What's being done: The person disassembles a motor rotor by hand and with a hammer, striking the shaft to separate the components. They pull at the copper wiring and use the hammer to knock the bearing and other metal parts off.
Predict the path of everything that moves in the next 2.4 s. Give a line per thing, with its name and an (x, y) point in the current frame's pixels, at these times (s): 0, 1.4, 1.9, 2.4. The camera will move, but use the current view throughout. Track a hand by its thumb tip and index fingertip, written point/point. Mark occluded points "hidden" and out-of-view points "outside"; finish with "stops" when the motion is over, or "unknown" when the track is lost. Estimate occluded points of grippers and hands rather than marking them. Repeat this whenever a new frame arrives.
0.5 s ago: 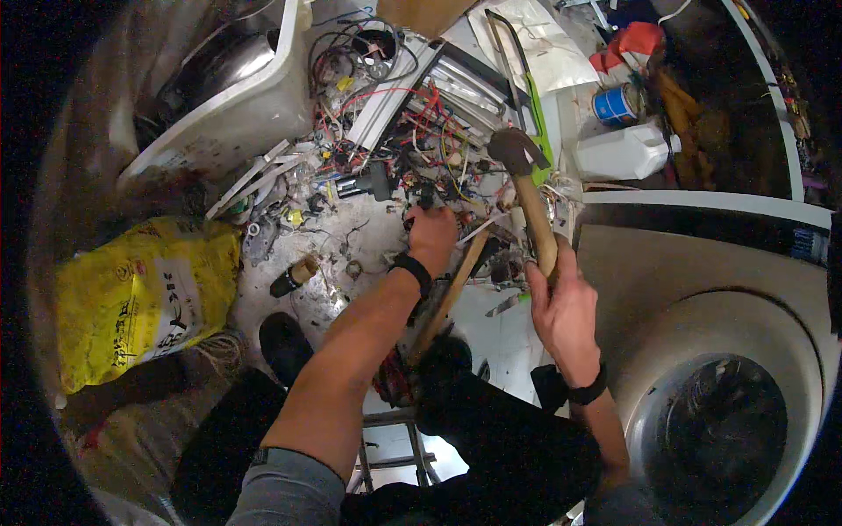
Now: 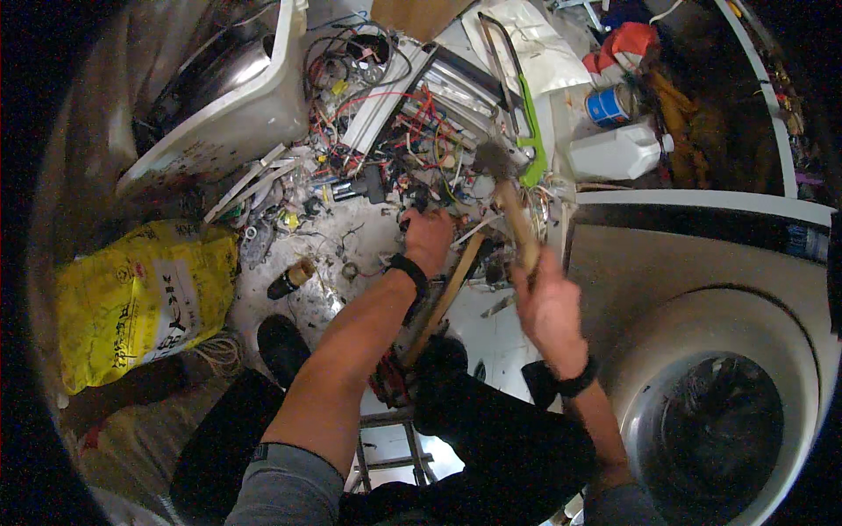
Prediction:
wooden-handled claw hammer: (512, 204) (512, 218) (515, 242) (521, 330)
small dark motor rotor: (421, 205) (433, 205) (440, 212) (433, 228)
left hand: (446, 234)/(445, 218) (451, 238)/(453, 216) (450, 241)/(449, 230) (425, 250)/(411, 214)
right hand: (519, 273)/(538, 250) (511, 271)/(527, 267) (506, 289)/(523, 283) (502, 363)/(511, 363)

